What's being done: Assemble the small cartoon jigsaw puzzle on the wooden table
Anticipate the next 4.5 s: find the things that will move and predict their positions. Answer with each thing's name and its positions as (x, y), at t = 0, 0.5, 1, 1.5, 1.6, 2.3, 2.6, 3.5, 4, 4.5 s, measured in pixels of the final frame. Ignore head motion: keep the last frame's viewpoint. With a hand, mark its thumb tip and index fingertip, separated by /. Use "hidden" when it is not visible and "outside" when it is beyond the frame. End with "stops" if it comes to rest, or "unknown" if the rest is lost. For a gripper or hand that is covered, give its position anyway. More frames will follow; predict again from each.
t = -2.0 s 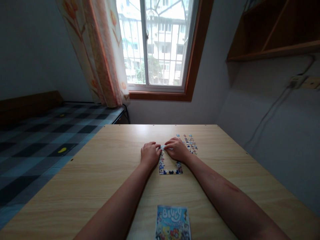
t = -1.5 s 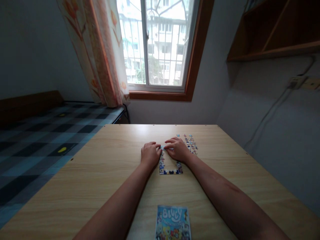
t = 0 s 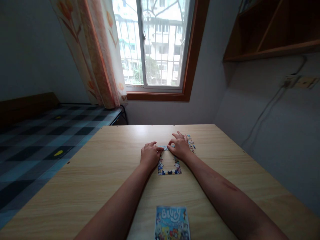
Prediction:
left hand: (161, 150)/(163, 149) (162, 150)/(164, 151) (159, 148)/(161, 147) (158, 147)/(156, 144) (159, 147)/(155, 144) (159, 150)/(155, 144) (159, 151)/(156, 145) (160, 151)/(161, 151) (161, 154)/(162, 153) (161, 154)/(162, 153)
right hand: (168, 146)/(169, 146) (168, 146)/(169, 146) (167, 148)/(168, 148) (168, 144)/(167, 146) (168, 145)/(166, 147) (167, 153)/(163, 154) unknown

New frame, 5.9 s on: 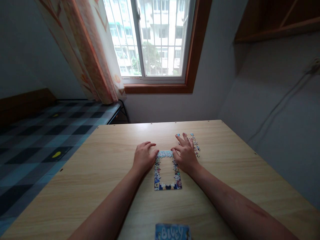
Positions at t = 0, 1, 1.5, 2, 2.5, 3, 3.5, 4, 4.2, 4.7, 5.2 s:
right hand: (173, 150)/(170, 151) (175, 147)/(171, 147) (176, 146)/(172, 146) (175, 148)/(172, 149) (174, 148)/(173, 150) (177, 146)/(174, 147) (179, 145)/(175, 146) (174, 149)/(173, 150) (175, 148)/(173, 150) (186, 137)/(182, 137) (206, 134)/(202, 130)

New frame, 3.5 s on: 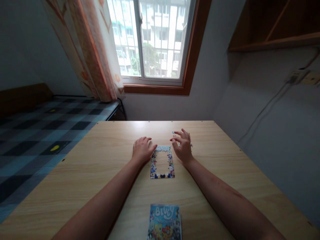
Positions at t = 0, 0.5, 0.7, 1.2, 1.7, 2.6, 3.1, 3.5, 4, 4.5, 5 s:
left hand: (155, 145)/(151, 140) (158, 146)/(153, 140) (155, 143)/(153, 139) (149, 142)/(150, 139) (148, 143)/(150, 140) stops
right hand: (173, 141)/(170, 143) (170, 145)/(168, 146) (170, 144)/(168, 146) (180, 134)/(176, 134) (199, 133)/(196, 130) (196, 133)/(192, 131) (204, 136)/(198, 130) (199, 133)/(196, 131) (196, 140)/(194, 140) (187, 138)/(186, 138) (186, 140)/(186, 140)

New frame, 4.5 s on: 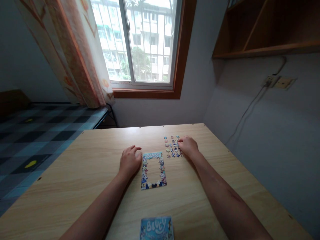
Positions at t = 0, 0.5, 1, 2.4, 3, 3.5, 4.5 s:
blue and white jigsaw piece: (178, 141) (178, 142) (176, 142) (152, 154) stops
left hand: (140, 153)/(141, 150) (141, 153)/(141, 150) (140, 153)/(142, 150) (149, 154)/(150, 155) stops
right hand: (179, 143)/(178, 143) (178, 145)/(178, 144) (175, 143)/(177, 143) (153, 153)/(157, 153) (156, 155)/(153, 156) stops

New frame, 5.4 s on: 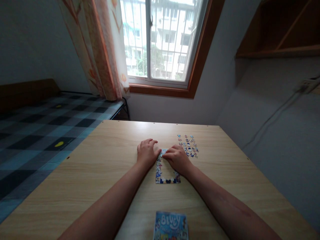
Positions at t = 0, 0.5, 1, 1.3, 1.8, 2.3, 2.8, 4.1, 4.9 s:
light blue jigsaw piece: (192, 137) (192, 137) (192, 137) (192, 137) (195, 137) (197, 137) (199, 138) (172, 149) (165, 154)
left hand: (159, 149)/(157, 143) (159, 149)/(157, 144) (159, 149)/(157, 144) (159, 148)/(157, 144) (163, 151)/(158, 142) (162, 151)/(158, 143) (156, 142)/(155, 141) (161, 149)/(157, 140) (161, 151)/(157, 141)
right hand: (164, 157)/(162, 159) (164, 157)/(162, 159) (167, 156)/(162, 158) (176, 151)/(167, 151) (198, 135)/(191, 133) (200, 140)/(196, 134) (203, 137)/(200, 137) (171, 149)/(170, 148) (167, 154)/(166, 154)

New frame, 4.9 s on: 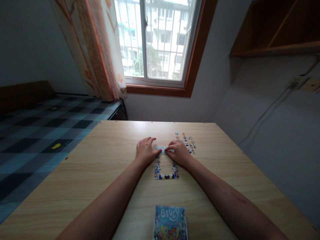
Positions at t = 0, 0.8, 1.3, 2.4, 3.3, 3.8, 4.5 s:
multicolored jigsaw piece: (185, 138) (185, 138) (185, 138) (184, 138) (183, 137) (182, 135) (167, 145)
left hand: (160, 149)/(156, 139) (159, 147)/(156, 140) (162, 149)/(158, 141) (159, 146)/(156, 142) (160, 146)/(157, 141) (159, 145)/(157, 141) (166, 146)/(166, 144)
right hand: (166, 151)/(164, 152) (196, 130)/(194, 128) (203, 131)/(201, 131) (183, 139)/(182, 138) (182, 141)/(181, 139) (181, 133)/(181, 133) (168, 144)/(170, 144)

